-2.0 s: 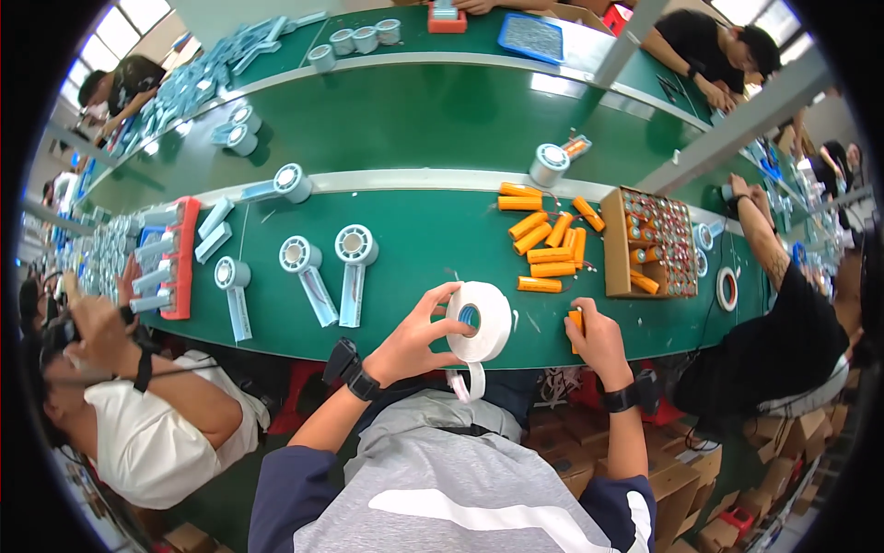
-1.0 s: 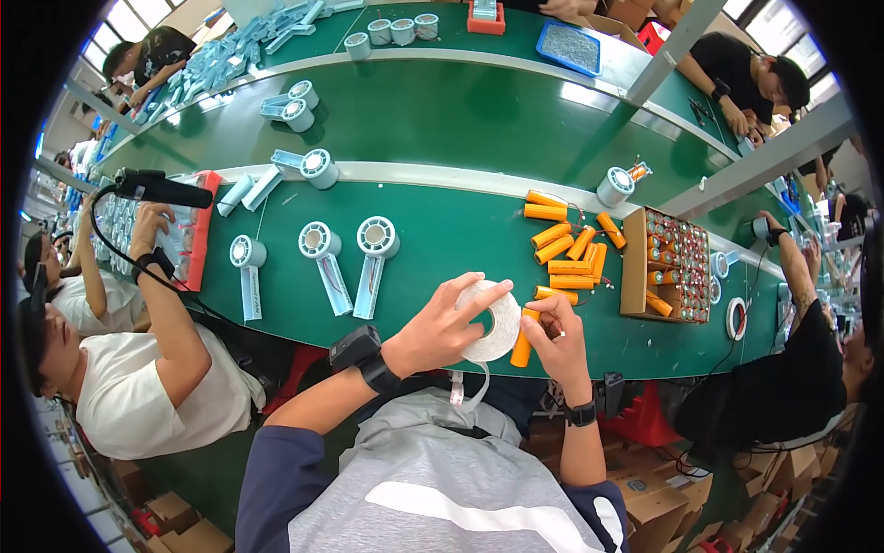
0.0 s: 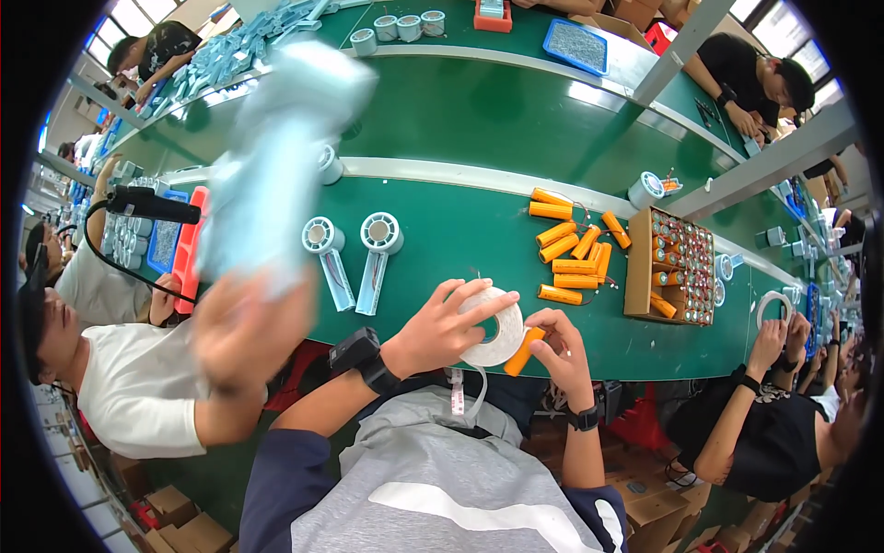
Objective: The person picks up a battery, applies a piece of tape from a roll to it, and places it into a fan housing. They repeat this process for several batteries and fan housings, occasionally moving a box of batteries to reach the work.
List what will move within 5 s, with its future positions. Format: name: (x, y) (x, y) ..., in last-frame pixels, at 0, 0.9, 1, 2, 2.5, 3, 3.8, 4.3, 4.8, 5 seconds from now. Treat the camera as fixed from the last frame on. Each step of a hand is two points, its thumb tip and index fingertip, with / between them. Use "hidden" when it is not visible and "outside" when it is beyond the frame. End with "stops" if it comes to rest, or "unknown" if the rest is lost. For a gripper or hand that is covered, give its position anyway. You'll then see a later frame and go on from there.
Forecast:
white tape roll: (489, 326) (495, 315) (495, 314) (543, 332) stops
orange battery: (524, 351) (539, 314) (537, 312) (618, 336) (584, 307) (550, 227) (538, 208) (561, 212) hidden hidden
light blue fan housing: hidden (481, 190) (481, 190) (481, 190) (504, 202) (507, 192) (508, 195) (520, 204) stops
left hand: (471, 342)/(462, 336) (498, 333)/(487, 324) (497, 334)/(488, 324) (460, 220)/(470, 212) (488, 214)/(481, 200) (509, 205)/(504, 192) (519, 185)/(515, 180) (525, 192)/(524, 184) stops
right hand: (523, 343)/(525, 323) (559, 281)/(548, 298) (559, 283)/(548, 299) (653, 330)/(622, 316) (616, 291)/(594, 287) (554, 223)/(568, 218) (529, 214)/(531, 203) (559, 208)/(557, 196) (536, 211)/(532, 203) (528, 214)/(524, 204)

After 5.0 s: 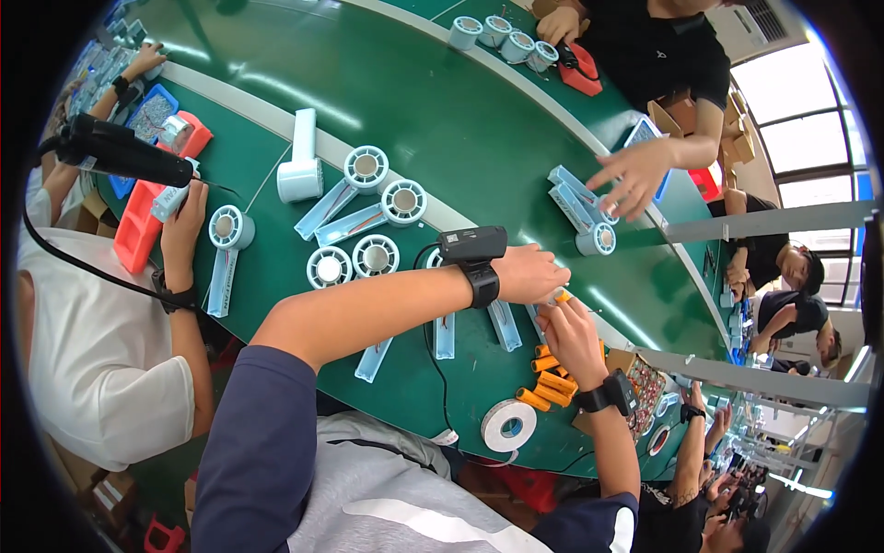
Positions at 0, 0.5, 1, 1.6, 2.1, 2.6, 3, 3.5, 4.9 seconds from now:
light blue fan housing: (537, 310) (542, 306) (543, 310) (546, 309) (551, 309) (549, 313) (557, 302) (572, 315) (680, 313)
left hand: (546, 289)/(545, 280) (540, 288)/(539, 279) (543, 290)/(541, 280) (545, 295)/(542, 285) (540, 295)/(539, 285) (539, 299)/(536, 289) (538, 293)/(541, 282) (521, 302)/(513, 285) (656, 260)/(666, 247)
right hand: (541, 317)/(542, 308) (538, 315)/(536, 305) (543, 316)/(547, 310) (545, 316)/(553, 315) (540, 317)/(547, 312) (537, 322)/(544, 316) (538, 319)/(537, 307) (526, 296)/(539, 289) (558, 434)/(555, 436)

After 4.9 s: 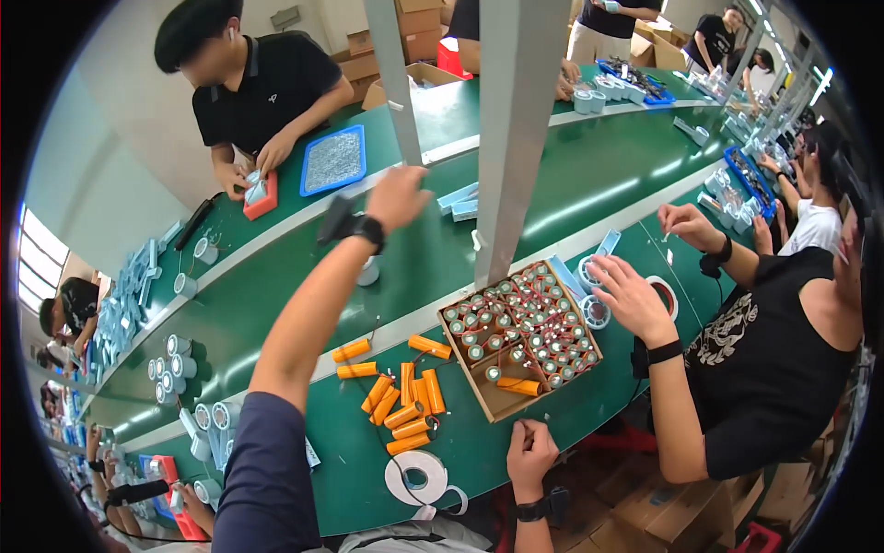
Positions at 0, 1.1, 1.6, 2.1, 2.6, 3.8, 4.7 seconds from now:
white tape roll: (416, 477) (416, 477) (418, 470) (375, 454) (336, 434) (371, 460) (414, 470)
orange battery: (410, 429) (410, 429) (430, 463) (452, 497) (473, 464) (428, 475) (508, 421)
left hand: (423, 201)/(416, 181) (427, 508)/(431, 494) (440, 491)/(432, 472) (404, 481)/(386, 460) (366, 468)/(348, 439) (377, 488)/(373, 470) (417, 496)/(413, 480)
right hand: (519, 424)/(522, 427) (428, 403)/(440, 395) (503, 466)/(507, 461) (457, 481)/(458, 484) (498, 444)/(503, 431) (437, 451)/(443, 437) (547, 386)/(558, 365)

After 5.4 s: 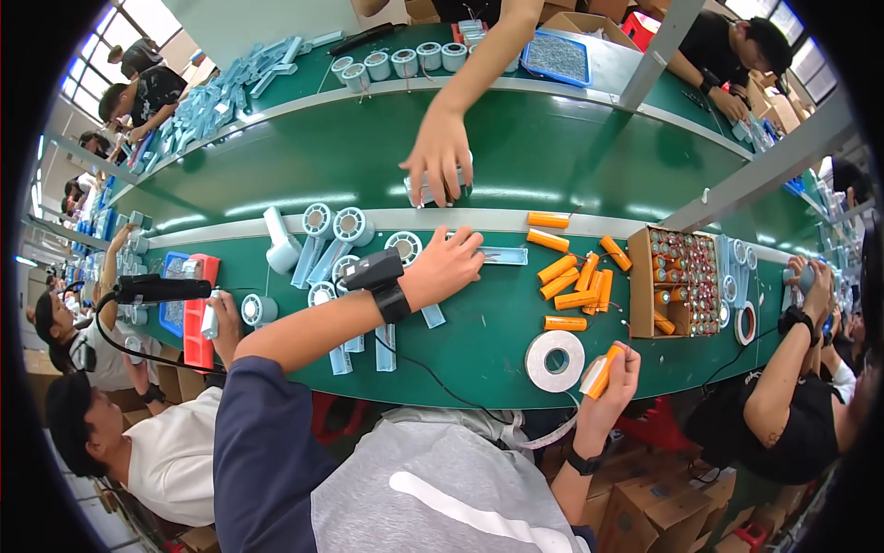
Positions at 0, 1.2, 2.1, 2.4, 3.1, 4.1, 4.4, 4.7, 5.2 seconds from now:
orange battery: (601, 371) (549, 308) hidden hidden (499, 308) (496, 263) (505, 281) (505, 289) (514, 285)
light blue fan housing: (486, 256) (491, 299) (489, 296) (493, 302) (487, 299) (474, 272) (481, 286) (479, 290) (483, 282)
left hand: (467, 276)/(469, 260) (489, 295)/(480, 284) (492, 277)/(481, 274) (497, 279)/(488, 276) (480, 302)/(480, 291) (468, 293)/(460, 258) (465, 306)/(476, 266) (461, 316)/(471, 274) (518, 412)/(554, 371)
right hand: (623, 354)/(619, 348) (552, 311)/(564, 295) (494, 305)/(494, 292) (496, 310)/(501, 301) (506, 315)/(512, 303) (593, 360)/(590, 358) (598, 350)/(595, 348) (592, 345)/(588, 341) (633, 431)/(649, 410)

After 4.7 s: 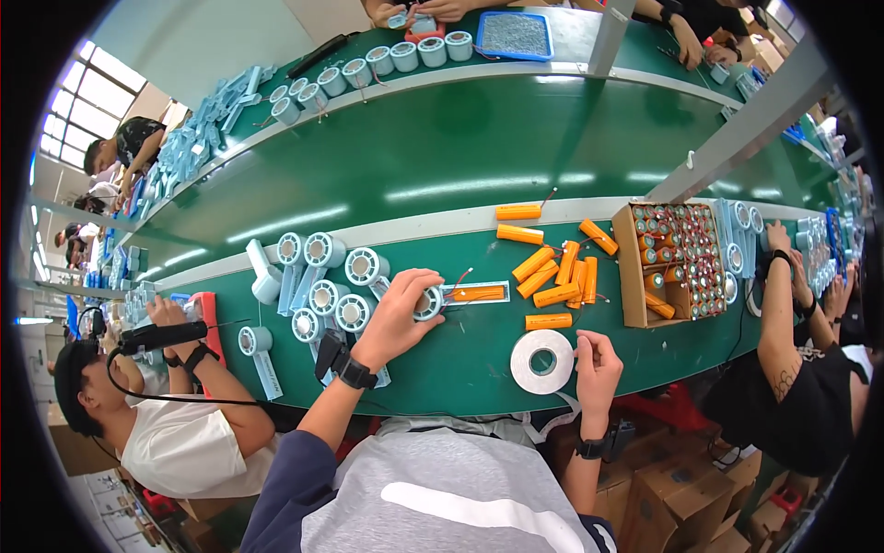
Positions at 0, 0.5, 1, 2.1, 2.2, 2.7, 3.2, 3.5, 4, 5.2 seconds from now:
white tape roll: (543, 362) (543, 362) (543, 362) (543, 362) (543, 362) (543, 362) (537, 360) (525, 363) (500, 358) (506, 373)
orange battery: hidden hidden hidden (663, 286) (681, 308) (561, 350) (622, 375) (607, 356) (593, 359) (558, 352)
left hand: (439, 325)/(441, 282) (484, 427)/(508, 389) outside (545, 407)/(561, 395) (546, 407)/(559, 398) (439, 395)/(453, 384) (502, 371)/(527, 359) (496, 391)/(509, 374) (491, 393)/(490, 369) (499, 410)/(496, 391)
right hand: (582, 339)/(579, 335) (609, 446)/(625, 424) outside (655, 272)/(668, 264) (667, 294)/(678, 289) (566, 353)/(563, 343) (619, 369)/(636, 349) (606, 362)/(615, 337) (585, 362)/(600, 340) (589, 318)/(589, 317)

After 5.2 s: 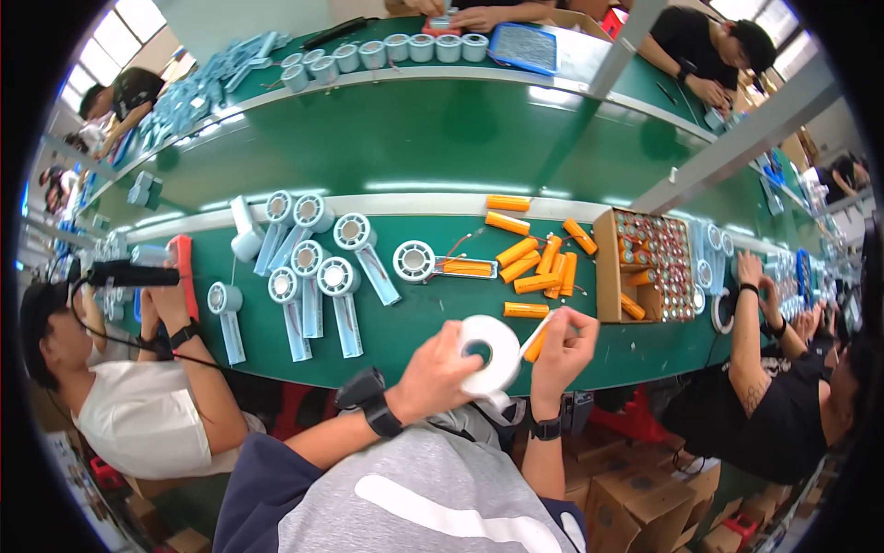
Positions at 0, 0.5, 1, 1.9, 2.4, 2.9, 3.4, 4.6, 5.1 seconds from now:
white tape roll: (485, 355) (523, 357) stops
orange battery: (540, 339) (653, 395) (518, 375) (446, 288) (442, 292) (450, 292) (461, 288) (448, 299) hidden
light blue fan housing: (363, 250) (363, 250) (378, 253) (389, 271) (389, 266) (388, 271) (392, 278) (394, 288) (392, 293)
left hand: (472, 395)/(473, 374) (480, 364)/(477, 336) (375, 274)/(377, 252) (392, 310)/(397, 301) (397, 294)/(395, 283) (399, 297)/(398, 289) (415, 302)/(414, 298) (412, 284)/(409, 276) (410, 284)/(409, 276)
right hand: (573, 308)/(572, 308) (671, 380)/(665, 368) (548, 354)/(534, 345) (466, 282)/(472, 269) (457, 285)/(466, 274) (463, 288)/(475, 273) (480, 276)/(474, 265) (447, 307)/(437, 285) (430, 312)/(418, 292)

